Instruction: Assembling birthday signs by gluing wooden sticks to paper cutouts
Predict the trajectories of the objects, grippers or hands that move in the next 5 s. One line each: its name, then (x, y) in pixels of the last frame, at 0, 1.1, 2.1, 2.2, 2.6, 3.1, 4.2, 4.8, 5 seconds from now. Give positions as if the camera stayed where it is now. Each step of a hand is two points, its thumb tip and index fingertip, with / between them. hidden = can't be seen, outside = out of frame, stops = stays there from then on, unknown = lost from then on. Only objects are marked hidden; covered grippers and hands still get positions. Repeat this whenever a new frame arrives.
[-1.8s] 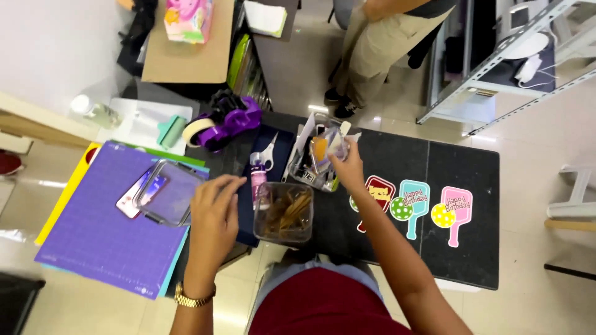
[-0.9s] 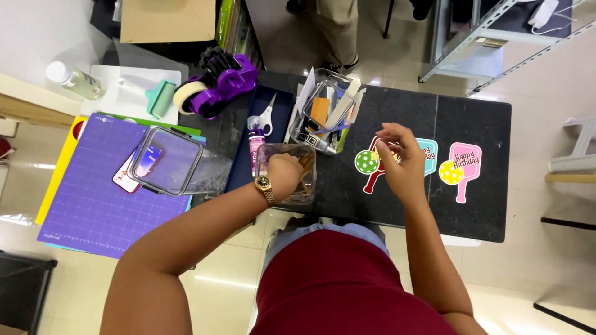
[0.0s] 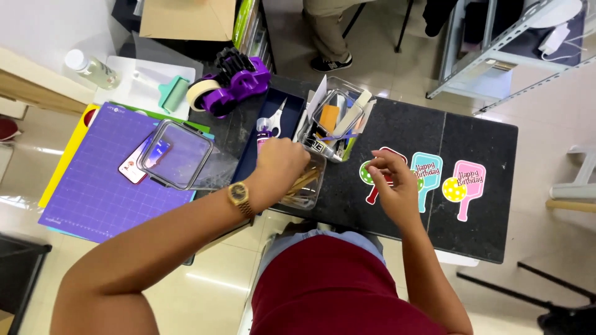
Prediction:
clear plastic container of sticks: (298, 181) (299, 176) (299, 181) (295, 183) (282, 175) stops
bundle of brown sticks: (300, 181) (311, 187) (304, 141) (304, 136) (321, 126) (328, 151) (354, 145) (360, 134) (365, 129)
left hand: (292, 160)/(294, 166) (299, 177)/(300, 176) (278, 133)/(278, 141) (280, 131)/(288, 137) (328, 120)/(319, 58) (325, 130)/(330, 129) (367, 179)/(363, 155) (356, 158)/(337, 173) (349, 144)/(349, 171)
right hand: (371, 169)/(372, 152) (312, 184)/(309, 175) (318, 168)/(315, 147) (312, 165)/(310, 143) (324, 173)/(312, 168) (344, 193)/(321, 190) (369, 127)/(370, 122) (383, 109)/(384, 101) (387, 115)/(396, 97)

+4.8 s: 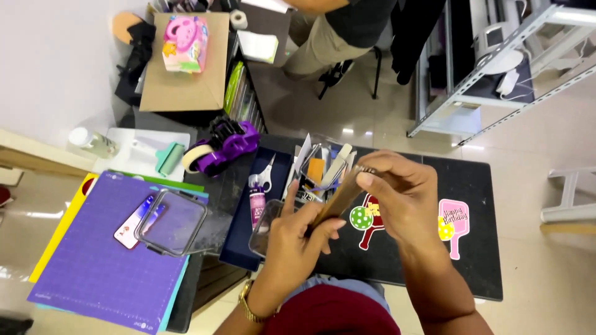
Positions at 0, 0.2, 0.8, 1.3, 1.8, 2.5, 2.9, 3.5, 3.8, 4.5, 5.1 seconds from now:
bundle of brown sticks: (341, 199) (344, 195) (344, 207) (377, 213) (435, 210) (429, 217) (416, 237) (421, 231) (369, 192) (359, 227) (448, 246)
flat brown stick: hidden hidden hidden hidden hidden hidden hidden hidden (506, 176) (393, 175) (402, 181)
flat brown stick: hidden hidden hidden hidden hidden hidden hidden hidden (507, 178) (393, 178) (402, 186)
left hand: (339, 221)/(325, 234) (331, 212)/(335, 233) (330, 225)/(343, 235) (365, 230)/(373, 242) (422, 222)/(425, 226) (436, 234)/(412, 242) (419, 255)/(392, 253) (412, 252)/(403, 241) (357, 211)/(359, 210) (348, 240)/(362, 235) (440, 257)/(447, 246)
right hand: (358, 177)/(357, 170) (362, 180)/(367, 165) (365, 196)/(367, 188) (397, 206)/(406, 184) (463, 204)/(471, 191) (468, 211)/(459, 206) (459, 243)/(449, 236) (478, 238)/(474, 240) (561, 191)/(561, 191) (418, 183)/(419, 180) (458, 225)/(449, 215)

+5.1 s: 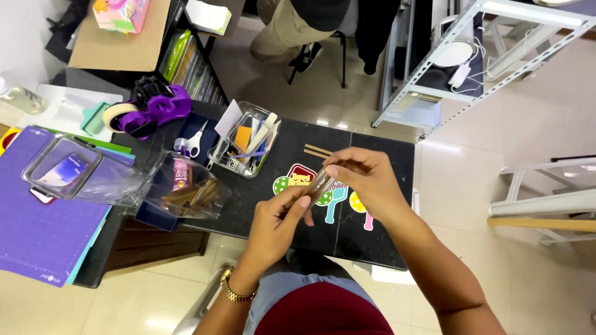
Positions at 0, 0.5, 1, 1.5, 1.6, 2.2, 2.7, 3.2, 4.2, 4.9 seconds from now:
bundle of brown sticks: (315, 188) (336, 188) (354, 201) (163, 190) (168, 186) (176, 188) (183, 190) stops
flat stick with brown paper backing: hidden hidden (378, 185) (477, 183) (460, 174) (378, 193) (315, 193) (332, 182) (353, 179) (349, 185)
left hand: (306, 198)/(317, 190) (325, 199)/(338, 188) (337, 210)/(343, 218) (149, 207)/(152, 207) (158, 197)/(158, 201) (191, 165)/(193, 155) (301, 199)/(304, 222) (324, 192)/(343, 198) (343, 190)/(347, 202) (343, 193)/(347, 207)
right hand: (326, 169)/(323, 162) (353, 176)/(353, 175) (410, 165)/(408, 164) (525, 166)/(516, 172) (506, 154)/(502, 155) (424, 179)/(419, 186) (335, 185)/(316, 183) (371, 166)/(389, 146) (372, 166)/(354, 164) (373, 169)/(353, 174)

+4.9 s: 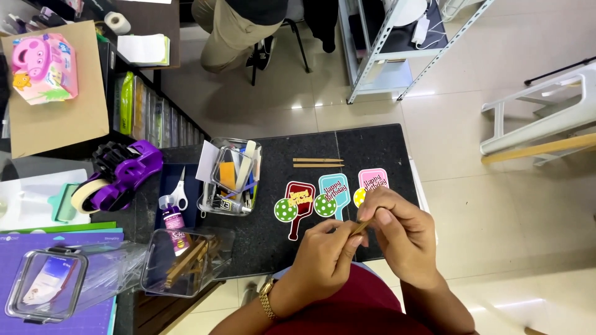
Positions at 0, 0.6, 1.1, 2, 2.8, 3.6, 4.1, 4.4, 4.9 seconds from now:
flat stick with brown paper backing: (360, 227) (358, 220) (356, 227) (367, 242) (299, 253) (238, 189) (318, 235) (320, 252) (335, 272)
left hand: (356, 236)/(363, 244) (355, 234)/(362, 238) (356, 235)/(364, 243) (363, 257)/(370, 265) (289, 271)/(297, 292) (242, 192)/(255, 211) (316, 253)/(326, 256) (312, 266)/(329, 252) (327, 281)/(343, 272)
right hand: (382, 210)/(362, 220) (371, 213)/(356, 214) (376, 211)/(360, 222) (378, 234)/(383, 230) (314, 291)/(311, 295) unknown

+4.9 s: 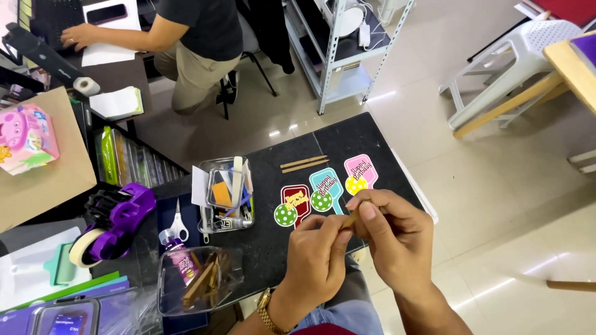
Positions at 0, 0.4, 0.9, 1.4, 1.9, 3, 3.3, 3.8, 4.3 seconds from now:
flat stick with brown paper backing: (349, 221) (347, 217) (338, 216) (327, 212) (324, 213) (388, 166) (429, 121) (487, 92) (529, 87)
left hand: (345, 230)/(357, 222) (343, 228)/(355, 218) (335, 225)/(346, 213) (325, 224)/(335, 221) (321, 224)/(331, 214) (383, 173)/(389, 174) (423, 130)/(426, 138) (479, 106)/(475, 110) (516, 101)/(508, 105)
right hand: (364, 206)/(351, 206) (363, 208)/(346, 208) (356, 205)/(340, 205) (344, 205)/(329, 202) (336, 206)/(322, 204) (409, 160)/(393, 159) (446, 114)/(456, 94) (511, 74)/(515, 71) (562, 64)/(555, 69)

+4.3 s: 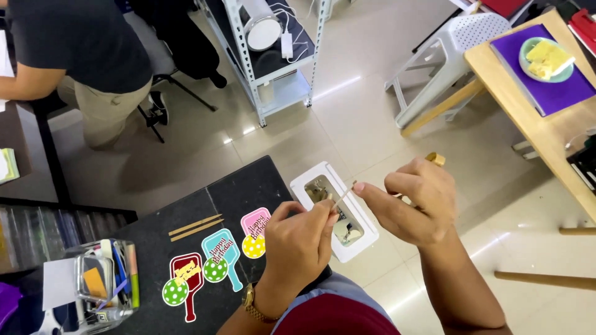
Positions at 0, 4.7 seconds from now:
left hand: (332, 214)/(333, 209) outside
right hand: (364, 180)/(358, 185) (339, 234)/(339, 227)

